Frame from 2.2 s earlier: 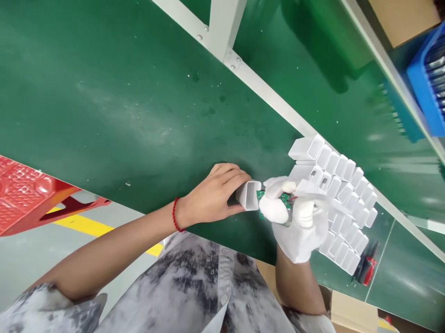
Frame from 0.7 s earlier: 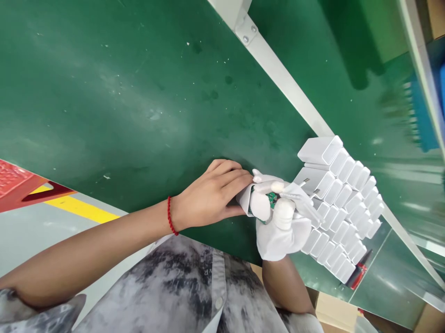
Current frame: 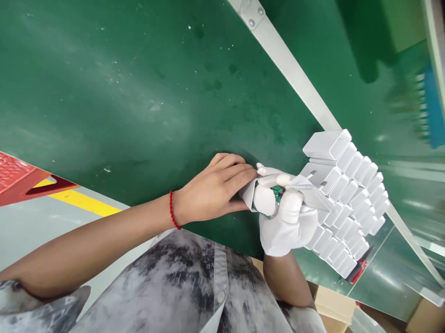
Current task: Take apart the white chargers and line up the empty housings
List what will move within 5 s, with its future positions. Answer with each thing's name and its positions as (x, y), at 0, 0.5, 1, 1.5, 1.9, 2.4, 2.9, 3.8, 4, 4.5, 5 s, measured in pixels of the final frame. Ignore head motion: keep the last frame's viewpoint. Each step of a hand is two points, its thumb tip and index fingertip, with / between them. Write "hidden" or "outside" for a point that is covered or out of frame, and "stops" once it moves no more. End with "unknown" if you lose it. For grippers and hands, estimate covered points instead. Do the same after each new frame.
white charger housing: (249, 195) (249, 195) (248, 196) (247, 195) (251, 191) (280, 200) (250, 173) (254, 182) (253, 181) (254, 181) (262, 184)
circuit board with white plug cap: (272, 196) (272, 196) (268, 196) (276, 181) (270, 180) (323, 208) (267, 164) (272, 166) (271, 165) (272, 165) (276, 168)
left hand: (254, 204)/(261, 177) (254, 204)/(260, 177) (254, 204)/(260, 177) (253, 201)/(257, 180) (250, 196)/(258, 176) (214, 204)/(220, 177) (209, 198)/(218, 177) (252, 188)/(260, 170) (252, 186)/(257, 169) (254, 186)/(258, 168) (257, 192)/(261, 166)
right hand: (293, 193)/(279, 181) (284, 195)/(274, 182) (278, 189)/(266, 179) (253, 179)/(261, 154) (249, 202)/(268, 196) (262, 199)/(284, 197) (254, 188)/(260, 174) unknown

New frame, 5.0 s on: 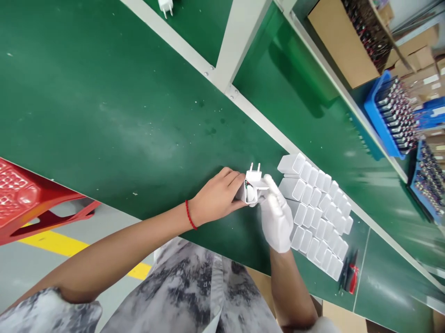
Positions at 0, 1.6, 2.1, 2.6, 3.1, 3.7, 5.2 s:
white charger housing: (248, 192) (360, 124) (392, 152) (324, 130) (346, 136) stops
circuit board with white plug cap: (254, 180) (383, 112) (415, 120) (339, 115) (360, 123) stops
white charger housing: (291, 165) (292, 163) (288, 161) (248, 171) (250, 173) (250, 179) (250, 189)
circuit board with white plug cap: (165, 6) (165, 6) (165, 6) (165, 6) (269, 55) (294, 107) (272, 183)
left hand: (247, 201)/(247, 181) (286, 177)/(295, 168) (291, 170)/(287, 172) (250, 181)/(259, 163) (247, 189)/(262, 153) (247, 191)/(254, 172) (248, 195)/(260, 177)
right hand: (268, 192)/(261, 176) (347, 120)/(336, 112) (362, 141)/(337, 127) (315, 130)/(321, 129) (253, 73)/(268, 78) (281, 152)/(291, 124) (280, 190)/(285, 187)

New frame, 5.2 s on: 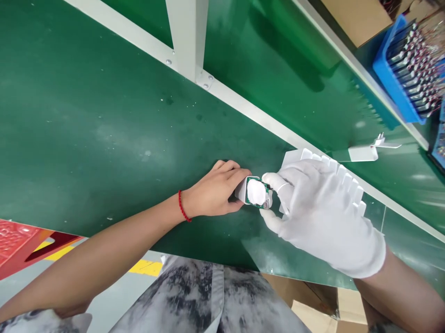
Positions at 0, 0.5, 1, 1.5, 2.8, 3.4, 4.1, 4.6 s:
white charger housing: (243, 191) (243, 190) (243, 190) (242, 190) (247, 192) (249, 192) (233, 189) (246, 196)
circuit board with white plug cap: (259, 192) (258, 192) (251, 190) (249, 187) (261, 187) (262, 181) (235, 198) (263, 200)
left hand: (241, 199)/(252, 177) (241, 198)/(251, 177) (241, 199)/(251, 178) (241, 198)/(252, 178) (238, 199)/(252, 181) (245, 198)/(251, 182) (223, 157)/(227, 156) (229, 160)/(229, 163)
right hand: (272, 195)/(279, 189) (273, 195)/(280, 193) (269, 191)/(278, 193) (266, 189)/(275, 192) (257, 225)/(264, 207) (241, 204)/(253, 190) (253, 201)/(250, 192) (251, 202)/(251, 189)

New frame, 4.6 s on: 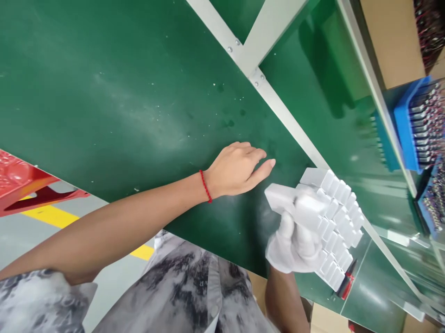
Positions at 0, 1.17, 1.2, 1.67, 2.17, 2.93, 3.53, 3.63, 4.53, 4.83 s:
white charger housing: (280, 199) (322, 196) (321, 195) (335, 214) hidden outside outside stops
circuit board with white plug cap: (307, 207) (324, 195) (324, 193) (347, 204) hidden hidden outside stops
double row of white housings: (336, 198) (336, 198) (336, 198) (336, 198) (336, 198) (336, 198) (346, 207) (343, 205) (295, 170) (286, 161)
left hand: (273, 160)/(263, 163) (283, 185)/(274, 187) (283, 185)/(274, 187) (288, 183)/(270, 189) (281, 173)/(275, 180) (274, 178)/(269, 177) (344, 199)/(343, 169) (351, 196)/(347, 171) (305, 145)/(293, 139) (289, 122)/(279, 105)
right hand: (271, 206)/(275, 193) (281, 190)/(280, 172) (280, 191)/(281, 171) (267, 195)/(284, 173) (366, 205)/(340, 189) unknown

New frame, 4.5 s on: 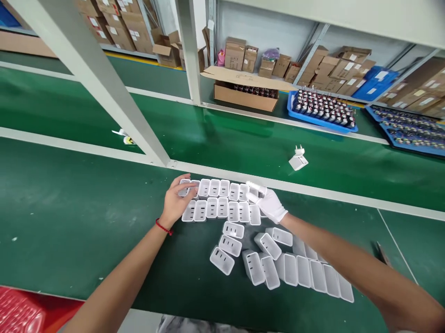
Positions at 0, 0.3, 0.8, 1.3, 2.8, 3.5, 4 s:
white charger housing: (346, 288) (346, 288) (344, 281) (331, 276) (231, 268) (238, 262) (242, 258)
double row of white housings: (219, 200) (205, 199) stops
cluster of white housings: (292, 264) (292, 264) (297, 259) (291, 256) (211, 251) (211, 246) (197, 244)
small bunch of white housings: (229, 246) (229, 246) (225, 246) (220, 244) (143, 234) (140, 230) (141, 225)
left hand: (198, 187)/(198, 185) (176, 184)/(176, 176) (225, 270)/(237, 254) (205, 272)/(237, 267) (192, 255)/(196, 236) (194, 246)/(204, 244) (249, 276)/(250, 255)
right hand: (246, 194)/(245, 183) (236, 191)/(235, 178) (318, 287)/(317, 236) (316, 292)/(318, 238) (219, 282)/(224, 230) (221, 277)/(232, 232) (241, 202)/(252, 186)

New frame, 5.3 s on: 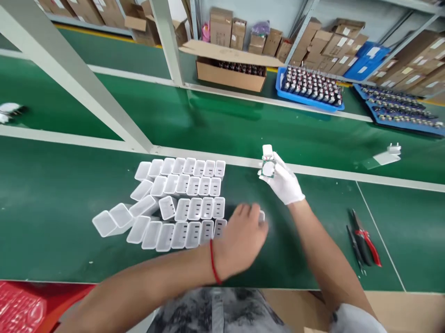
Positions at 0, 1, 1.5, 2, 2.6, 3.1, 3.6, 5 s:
white charger housing: (260, 217) (258, 240) (258, 241) (259, 241) (259, 241) (264, 241) (261, 231) (268, 227)
circuit board with white plug cap: (268, 166) (253, 217) (253, 216) (253, 215) (255, 219) (256, 216) (235, 213) (260, 211)
left hand: (253, 229)/(255, 226) (256, 247)/(263, 228) (255, 244)/(263, 228) (256, 244)/(263, 228) (256, 244)/(264, 229) (259, 245)/(264, 228) (254, 249)/(256, 223) (260, 229)/(264, 209)
right hand: (273, 162)/(269, 149) (271, 256)/(274, 230) (271, 256)/(279, 230) (271, 255)/(281, 229) (270, 256)/(275, 233) (267, 262)/(270, 245) (264, 245)/(266, 234) (266, 221)/(266, 212)

